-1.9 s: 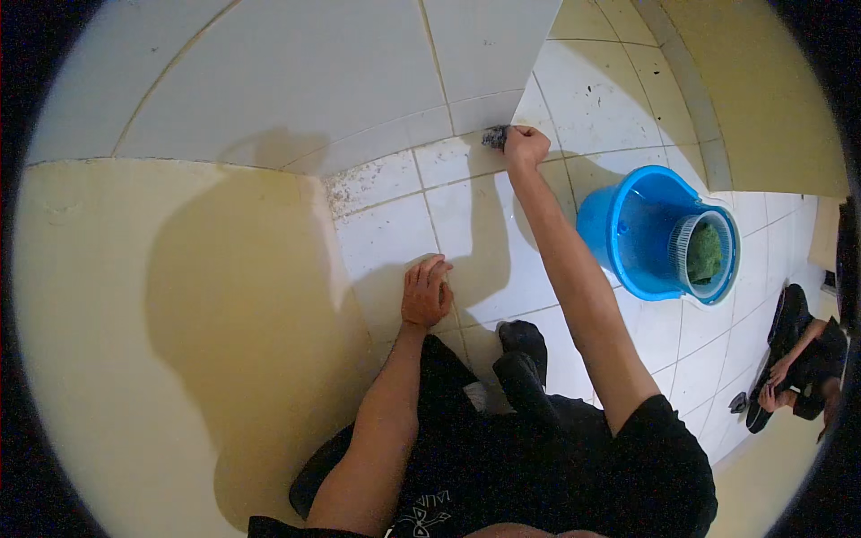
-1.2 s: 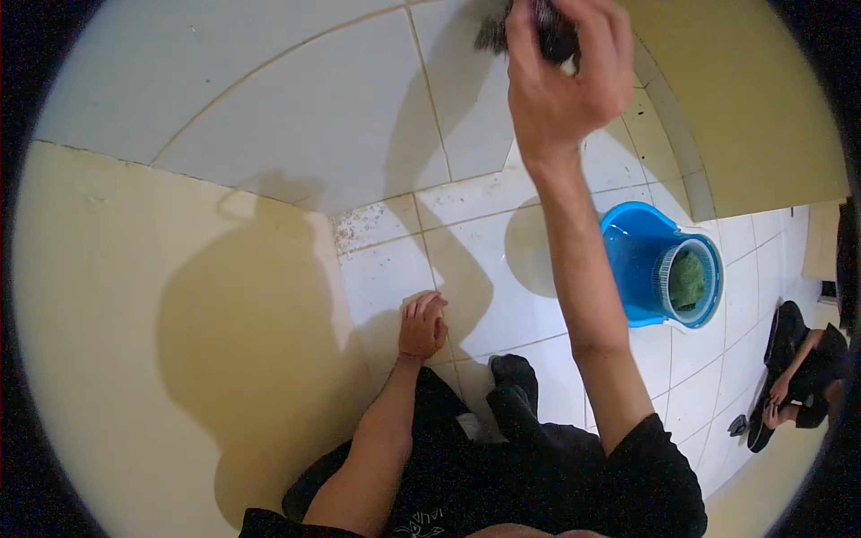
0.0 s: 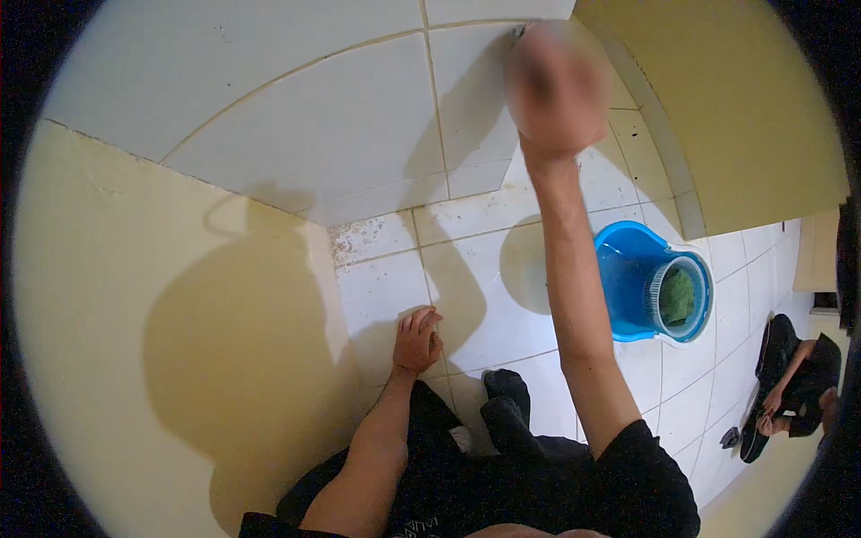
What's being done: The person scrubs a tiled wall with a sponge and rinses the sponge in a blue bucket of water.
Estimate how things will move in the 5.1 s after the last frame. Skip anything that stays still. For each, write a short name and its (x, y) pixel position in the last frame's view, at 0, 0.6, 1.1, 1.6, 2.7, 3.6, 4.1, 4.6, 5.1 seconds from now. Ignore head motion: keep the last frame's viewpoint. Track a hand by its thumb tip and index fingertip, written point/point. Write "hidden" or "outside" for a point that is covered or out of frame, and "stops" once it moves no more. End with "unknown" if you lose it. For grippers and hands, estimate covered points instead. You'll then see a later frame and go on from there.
dark steel wool scouring sponge: (527, 43) (510, 82) (516, 52) (523, 12) hidden hidden hidden hidden hidden
left hand: (434, 336)/(438, 317) (436, 334)/(438, 316) (436, 336)/(440, 319) (437, 335)/(440, 319) (429, 296)/(432, 293) (514, 221)/(514, 215) (485, 217)/(483, 211) stops
right hand: (520, 73)/(526, 45) (509, 108)/(508, 87) unknown

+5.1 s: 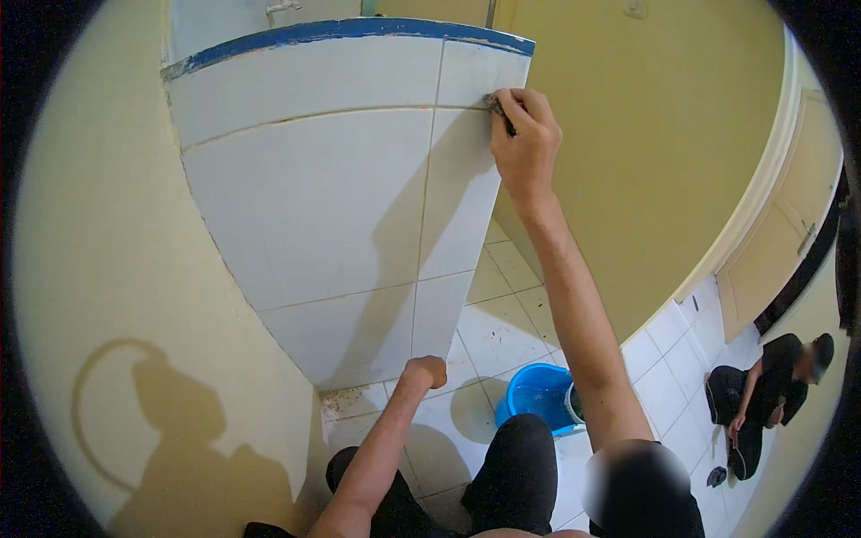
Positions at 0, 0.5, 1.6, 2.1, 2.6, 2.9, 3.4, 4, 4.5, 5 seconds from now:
dark steel wool scouring sponge: (500, 110) (527, 170) (532, 404) (540, 390) (545, 395) (545, 396) (544, 396) (547, 370) (531, 59) (465, 38)
left hand: (437, 375)/(436, 372) (437, 377)/(435, 375) (416, 384)/(415, 381) (435, 386)/(435, 379) (428, 384)/(430, 379) (419, 387)/(420, 383) (443, 381)/(450, 374) (437, 383)/(440, 375) (433, 373)/(438, 362) (428, 378)/(429, 370)
right hand: (502, 101)/(500, 83) (524, 166)/(527, 151) (526, 408)/(528, 408) (538, 385)/(537, 384) (538, 401)/(539, 394) (528, 399)/(528, 394) (537, 392)/(535, 384) (547, 366)/(544, 362) (528, 71)/(533, 50) (480, 59)/(471, 37)

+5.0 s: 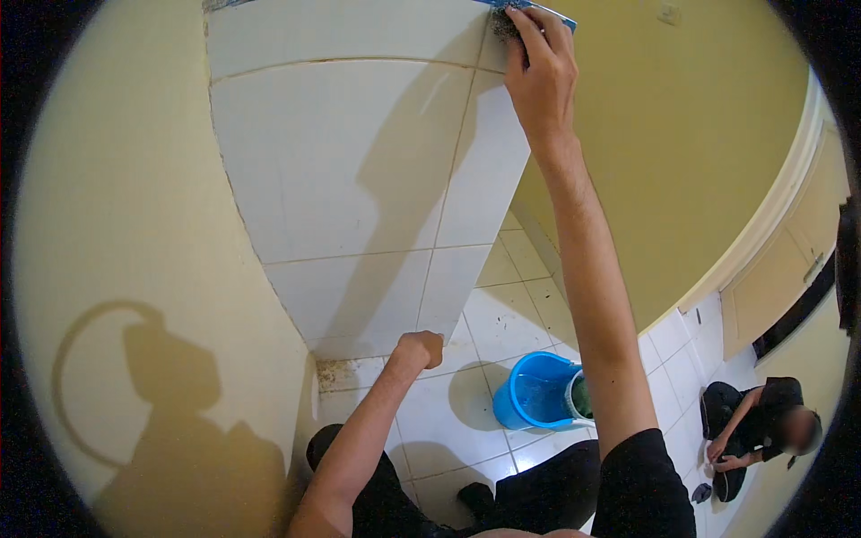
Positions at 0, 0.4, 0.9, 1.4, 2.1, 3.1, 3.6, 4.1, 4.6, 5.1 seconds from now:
dark steel wool scouring sponge: (507, 22) (517, 30) (503, 65) (508, 28) (502, 28) (511, 30) (519, 55) (509, 26) (509, 60) (522, 41)
left hand: (431, 354)/(432, 347) (422, 352)/(422, 347) (418, 354)/(417, 349) (413, 354)/(413, 351) (417, 356)/(417, 350) stops
right hand: (520, 42)/(514, 21) (522, 48)/(517, 29) (510, 61)/(508, 48) (506, 33)/(508, 23) (501, 30)/(502, 24) (515, 31)/(514, 20) (515, 47)/(516, 38) (515, 31)/(516, 25) (507, 53)/(508, 46) (520, 49)/(522, 40)

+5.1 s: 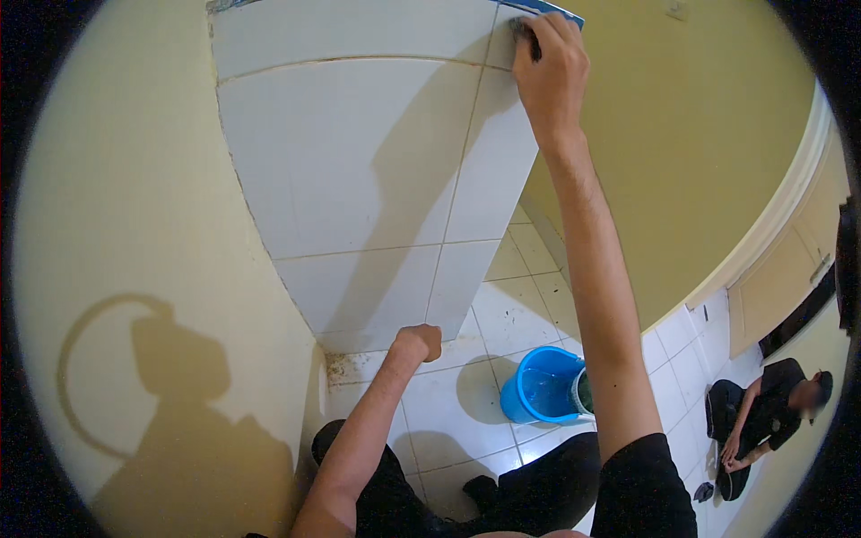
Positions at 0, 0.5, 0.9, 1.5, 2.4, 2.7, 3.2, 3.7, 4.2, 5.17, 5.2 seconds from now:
dark steel wool scouring sponge: (526, 35) (534, 48) (539, 33) (508, 79) (524, 30) (519, 44) (532, 30) (534, 67) (544, 51) (542, 64) (547, 58)
right hand: (524, 42)/(525, 34) (532, 39)/(532, 31) (538, 31)/(535, 18) (504, 68)/(503, 56) (517, 34)/(514, 23) (519, 40)/(517, 32) (528, 29)/(527, 20) (532, 54)/(530, 42) (541, 49)/(538, 37) stops

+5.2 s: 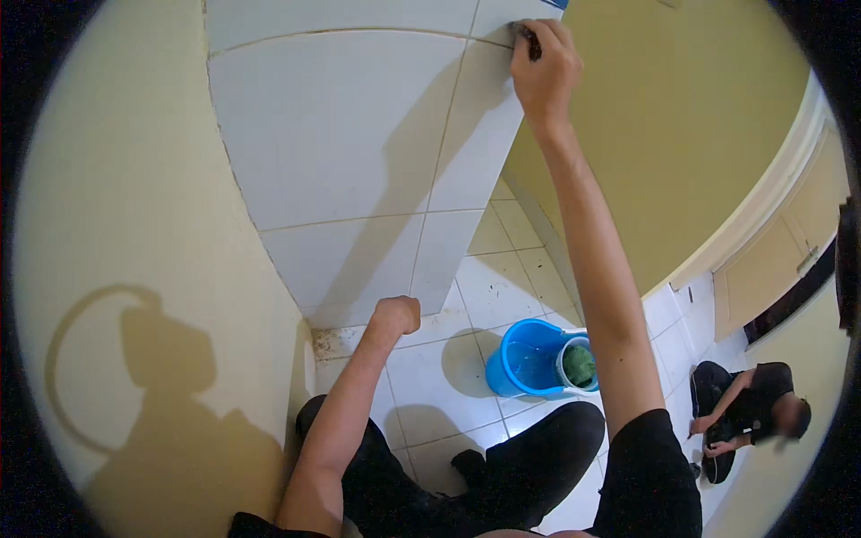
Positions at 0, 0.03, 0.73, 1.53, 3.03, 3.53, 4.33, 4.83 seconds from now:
dark steel wool scouring sponge: (526, 38) (531, 32) (534, 48) (546, 18) (561, 40) (569, 31) (560, 42) (559, 34)
right hand: (528, 22)/(527, 13) (528, 21)/(527, 12) (533, 37)/(534, 29) (540, 13)/(541, 8) (557, 27)/(562, 24) (565, 25)/(568, 24) (560, 27)/(563, 24) (553, 15)/(556, 20)

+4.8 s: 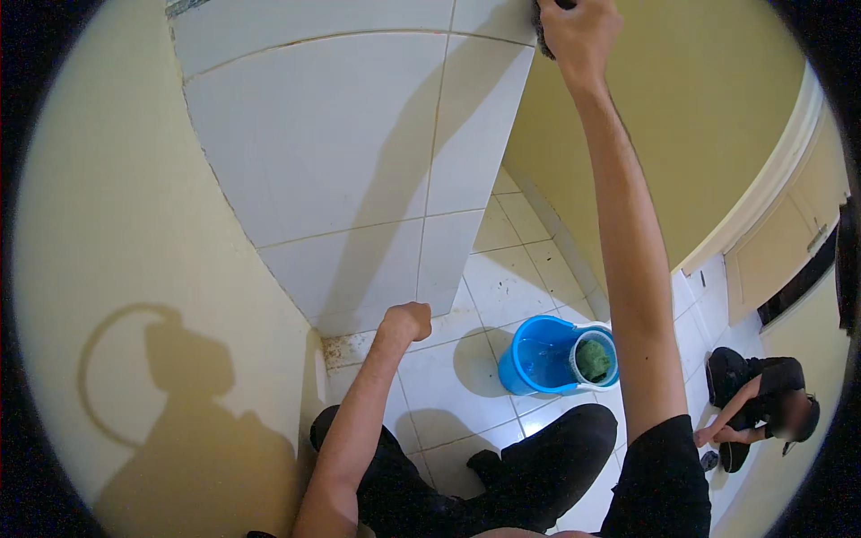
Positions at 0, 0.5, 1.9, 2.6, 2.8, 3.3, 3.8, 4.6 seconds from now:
dark steel wool scouring sponge: (548, 20) (544, 35) (535, 52) (535, 46) (538, 43) (546, 15) (519, 12) (510, 15)
right hand: (540, 1)/(544, 6) (545, 12)/(547, 14) (534, 24)/(536, 32) (536, 21)/(539, 22) (533, 28)/(539, 26) (544, 1)/(546, 1) (513, 7)/outside (502, 22)/(502, 10)

